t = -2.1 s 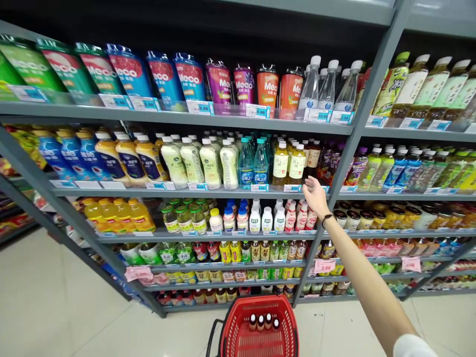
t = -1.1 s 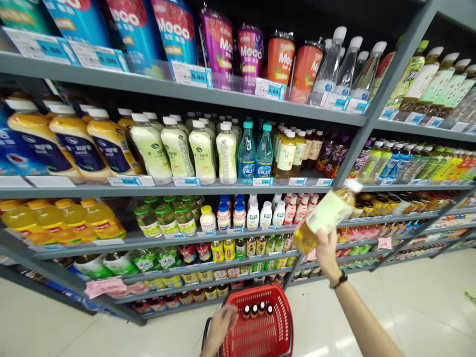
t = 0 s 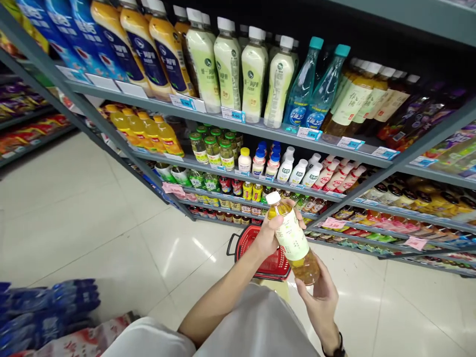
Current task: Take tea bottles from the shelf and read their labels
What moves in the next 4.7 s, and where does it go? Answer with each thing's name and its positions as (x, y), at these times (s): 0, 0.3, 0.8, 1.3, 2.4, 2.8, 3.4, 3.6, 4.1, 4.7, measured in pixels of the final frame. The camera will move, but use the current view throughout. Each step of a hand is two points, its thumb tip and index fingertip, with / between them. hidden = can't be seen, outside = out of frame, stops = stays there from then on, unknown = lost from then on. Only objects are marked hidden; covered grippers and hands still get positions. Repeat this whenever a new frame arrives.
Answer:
left hand: (282, 219)/(293, 204) (283, 221)/(291, 207) (283, 213)/(288, 205) (285, 206)/(294, 206) (274, 200)/(284, 206) (270, 199)/(282, 207) (280, 202)/(281, 204) (281, 202)/(280, 204) (284, 205)/(283, 203) (287, 208)/(285, 205)
right hand: (296, 277)/(310, 254) (296, 275)/(318, 259) (300, 280)/(307, 260) (317, 276)/(289, 286) (303, 285)/(323, 261) (301, 283)/(323, 267) (300, 279)/(322, 263) (300, 278)/(320, 258) (317, 269)/(305, 259) (321, 261)/(296, 267)

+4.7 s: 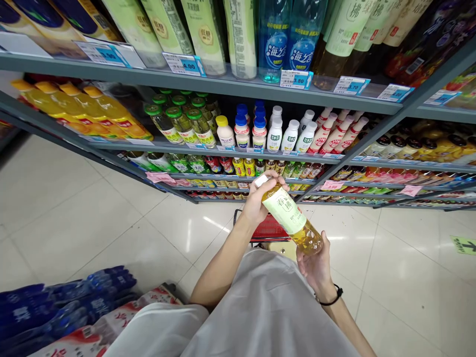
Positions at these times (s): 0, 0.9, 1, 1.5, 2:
tea bottle with pale green label and white cap: (289, 215) (292, 213) (290, 212) (279, 208) (272, 203)
left hand: (278, 182)/(276, 178) (281, 181)/(279, 175) (279, 181)/(278, 174) (267, 176)/(271, 169) (250, 162)/(266, 167)
right hand: (321, 230)/(295, 238) (315, 228)/(295, 238) (313, 228)/(294, 238) (307, 227)/(284, 235) (284, 237)/(291, 219)

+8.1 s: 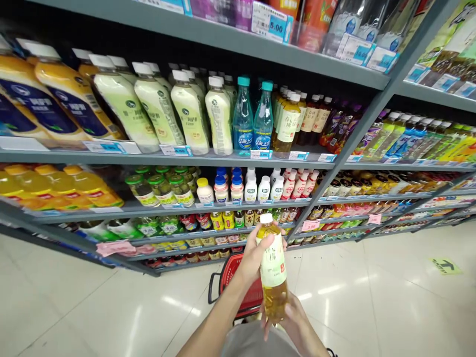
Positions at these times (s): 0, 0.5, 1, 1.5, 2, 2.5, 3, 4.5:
left hand: (277, 237)/(277, 226) (278, 252)/(277, 234) (271, 244)/(273, 229) (272, 246)/(275, 233) (272, 242)/(275, 231) stops
right hand: (286, 304)/(266, 296) (288, 321)/(267, 307) (296, 321)/(273, 311) (294, 325)/(273, 314) (301, 325)/(275, 314) (302, 325)/(274, 320) (303, 321)/(270, 320) (304, 317)/(270, 320)

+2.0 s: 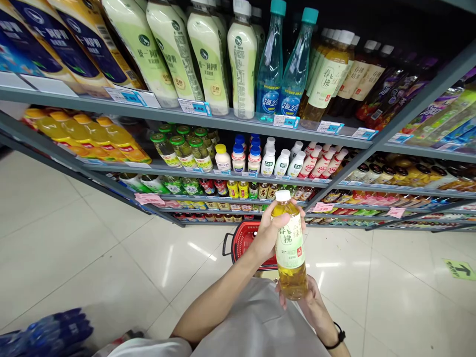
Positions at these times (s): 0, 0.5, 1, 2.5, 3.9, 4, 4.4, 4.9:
tea bottle with pale green label and white cap: (289, 246) (289, 245) (287, 244) (287, 244) (291, 229) (290, 229) (284, 225) (281, 225)
left hand: (293, 217)/(295, 206) (291, 215)/(296, 205) (288, 215)/(292, 205) (288, 216)/(291, 205) (287, 208)/(289, 188) (282, 205)/(289, 188) (272, 199)/(285, 194) (273, 200)/(281, 198)
right hand: (310, 297)/(283, 281) (311, 298)/(282, 285) (313, 295)/(278, 284) (313, 292)/(278, 285) (309, 274)/(294, 261) (317, 263)/(289, 270) (312, 252)/(289, 250) (284, 266)/(294, 248)

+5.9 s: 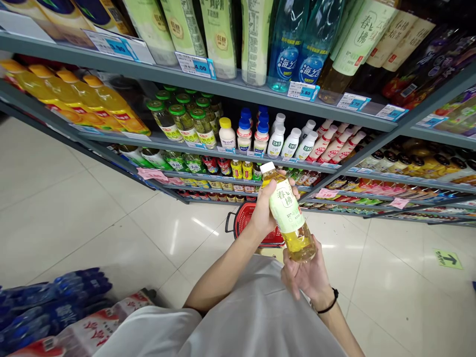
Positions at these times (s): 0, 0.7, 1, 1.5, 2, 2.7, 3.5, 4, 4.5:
tea bottle with pale green label and white cap: (287, 213) (287, 213) (290, 212) (294, 213) (301, 214) (297, 216) stops
left hand: (277, 180)/(285, 176) (273, 177)/(282, 176) (274, 175)/(280, 175) (283, 178)/(285, 178) (286, 180)/(294, 182) (286, 178)/(293, 183) (296, 185)/(307, 182) (289, 185)/(303, 184) (294, 182)/(297, 186)
right hand: (310, 234)/(288, 271) (312, 246)/(298, 237) (309, 250)/(315, 229) (309, 248)/(328, 235) (323, 245)/(331, 249) (307, 256)/(327, 238) (326, 255)/(307, 238) (317, 255)/(325, 255) (319, 250)/(317, 232)

